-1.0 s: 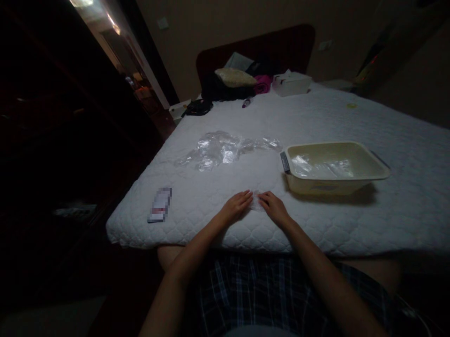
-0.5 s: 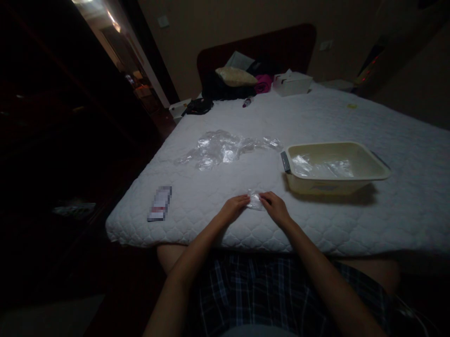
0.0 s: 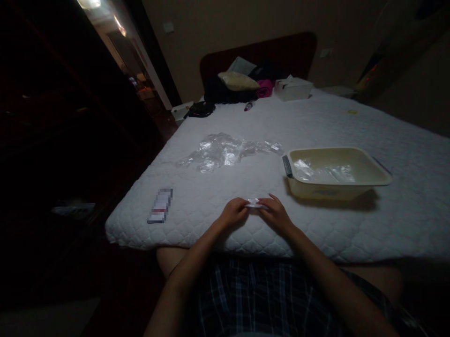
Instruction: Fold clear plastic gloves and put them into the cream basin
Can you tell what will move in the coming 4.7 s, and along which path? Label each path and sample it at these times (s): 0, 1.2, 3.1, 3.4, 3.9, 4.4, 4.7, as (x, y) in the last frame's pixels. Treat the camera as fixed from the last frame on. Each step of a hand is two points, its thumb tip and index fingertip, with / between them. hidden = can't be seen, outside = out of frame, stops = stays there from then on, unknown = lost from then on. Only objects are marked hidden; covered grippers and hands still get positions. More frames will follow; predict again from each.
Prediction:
clear plastic glove: (254, 203) (281, 191) hidden (321, 178) hidden hidden hidden
left hand: (246, 209)/(251, 204) (249, 197)/(252, 203) (250, 200)/(252, 206) (250, 199)/(252, 206) (249, 200)/(252, 206) (235, 198)/(237, 201) (233, 185)/(232, 179)
right hand: (258, 210)/(256, 203) (288, 183)/(287, 183) unknown

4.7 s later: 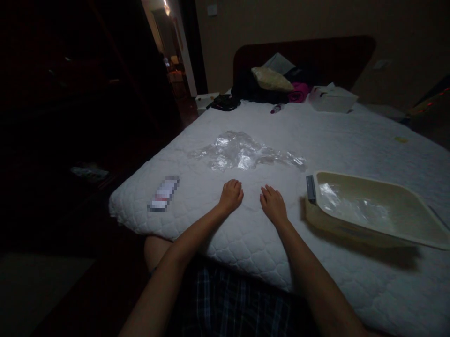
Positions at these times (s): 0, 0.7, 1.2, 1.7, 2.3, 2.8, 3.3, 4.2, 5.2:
clear plastic glove: hidden (262, 154) (261, 162) (257, 171) (252, 171) (247, 171) (252, 176) (252, 189) (251, 204)
left hand: (242, 191)/(243, 185) (267, 164)/(270, 158) (267, 172)/(266, 173) (256, 186)/(255, 185) (246, 178)/(247, 179) (239, 174)/(236, 178) (243, 178)/(240, 178) (236, 174)/(241, 180) (249, 185)/(247, 183)
right hand: (262, 195)/(261, 188) (263, 194)/(261, 188) (264, 193)/(261, 189) (270, 191)/(267, 189) (270, 192)/(269, 187) (260, 182)/(257, 182) (269, 179)/(267, 174) (274, 179)/(273, 181) (264, 185)/(259, 181)

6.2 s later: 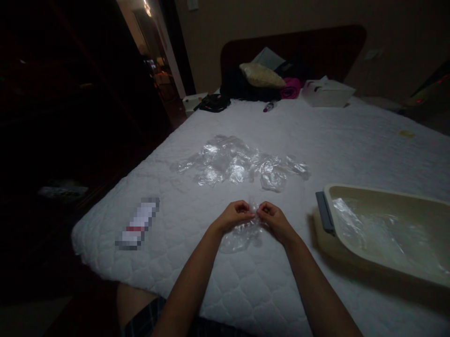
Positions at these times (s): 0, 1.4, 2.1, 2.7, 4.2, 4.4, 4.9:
clear plastic glove: (243, 232) (235, 223) (238, 230) (256, 232) (266, 245) (260, 237) (253, 240)
left hand: (255, 216)/(250, 212) (230, 194)/(233, 198) unknown
right hand: (257, 210)/(261, 213) (274, 201)/(266, 202) (256, 213)/(256, 209) (268, 206)/(265, 197) unknown

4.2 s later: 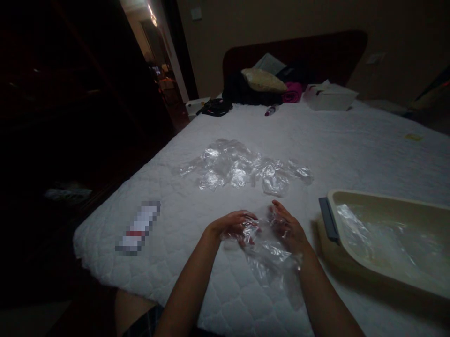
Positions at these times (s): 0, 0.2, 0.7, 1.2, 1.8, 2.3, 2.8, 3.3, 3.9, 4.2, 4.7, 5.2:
clear plastic glove: (267, 253) (262, 244) (254, 246) (257, 249) (255, 235) (255, 232) (254, 232) (252, 234) (252, 233) (255, 238) (257, 241) (257, 244)
left hand: (243, 216)/(256, 219) (242, 212)/(253, 219) (237, 205)/(248, 208) (236, 209)/(248, 213) (235, 204)/(237, 207) (235, 204)/(236, 208) (233, 205)/(231, 208) (220, 220)/(219, 217) (239, 251)/(249, 237) stops

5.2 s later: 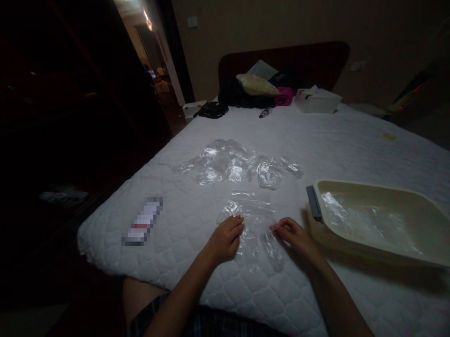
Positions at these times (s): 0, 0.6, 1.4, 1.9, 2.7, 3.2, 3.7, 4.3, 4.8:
left hand: (237, 238)/(247, 227) (238, 238)/(247, 227) (232, 248)/(240, 231) (224, 242)/(229, 230) (212, 233)/(217, 225) (222, 194)/(221, 207) (231, 197)/(230, 196) (224, 193)/(223, 197) (212, 200)/(213, 203)
right hand: (275, 225)/(279, 228) (286, 230)/(288, 227) (286, 235)/(285, 238) (287, 235)/(285, 237) (288, 231)/(287, 232) (269, 199)/(268, 204) (266, 199)/(265, 200) (267, 198)/(269, 199) (253, 208)/(251, 206)

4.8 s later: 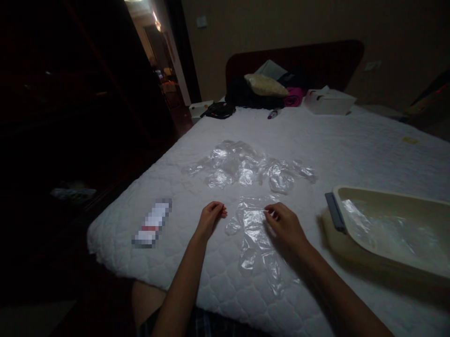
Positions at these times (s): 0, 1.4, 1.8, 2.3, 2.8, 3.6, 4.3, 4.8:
left hand: (223, 204)/(223, 207) (232, 220)/(235, 218) (233, 218)/(234, 218) (239, 223)/(236, 215) (239, 222)/(237, 215) (241, 225)/(241, 219) (242, 226)/(240, 227) (241, 223)/(244, 220)
right hand: (267, 213)/(264, 211) (245, 222)/(244, 222) (247, 216)/(247, 216) (250, 216)/(250, 215) (254, 217)/(251, 218) (254, 220)/(248, 217) (255, 218)/(251, 219) (288, 207)/(286, 205)

